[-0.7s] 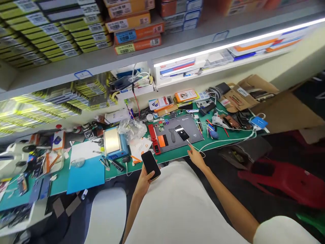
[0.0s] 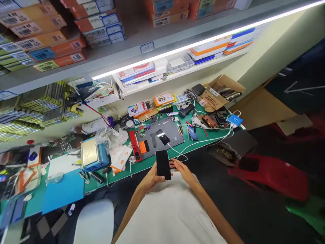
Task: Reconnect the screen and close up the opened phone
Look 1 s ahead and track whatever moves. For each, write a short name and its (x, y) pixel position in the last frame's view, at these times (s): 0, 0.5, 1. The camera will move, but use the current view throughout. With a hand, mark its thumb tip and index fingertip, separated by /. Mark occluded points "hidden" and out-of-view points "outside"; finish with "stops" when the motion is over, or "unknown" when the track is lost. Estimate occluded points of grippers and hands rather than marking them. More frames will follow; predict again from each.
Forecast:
black smartphone: (163, 165) (193, 157) (195, 157)
left hand: (167, 178)/(165, 159) (194, 154)/(192, 151) (193, 154)/(192, 151)
right hand: (174, 161)/(171, 160) (195, 149)/(191, 155) (196, 150)/(194, 156)

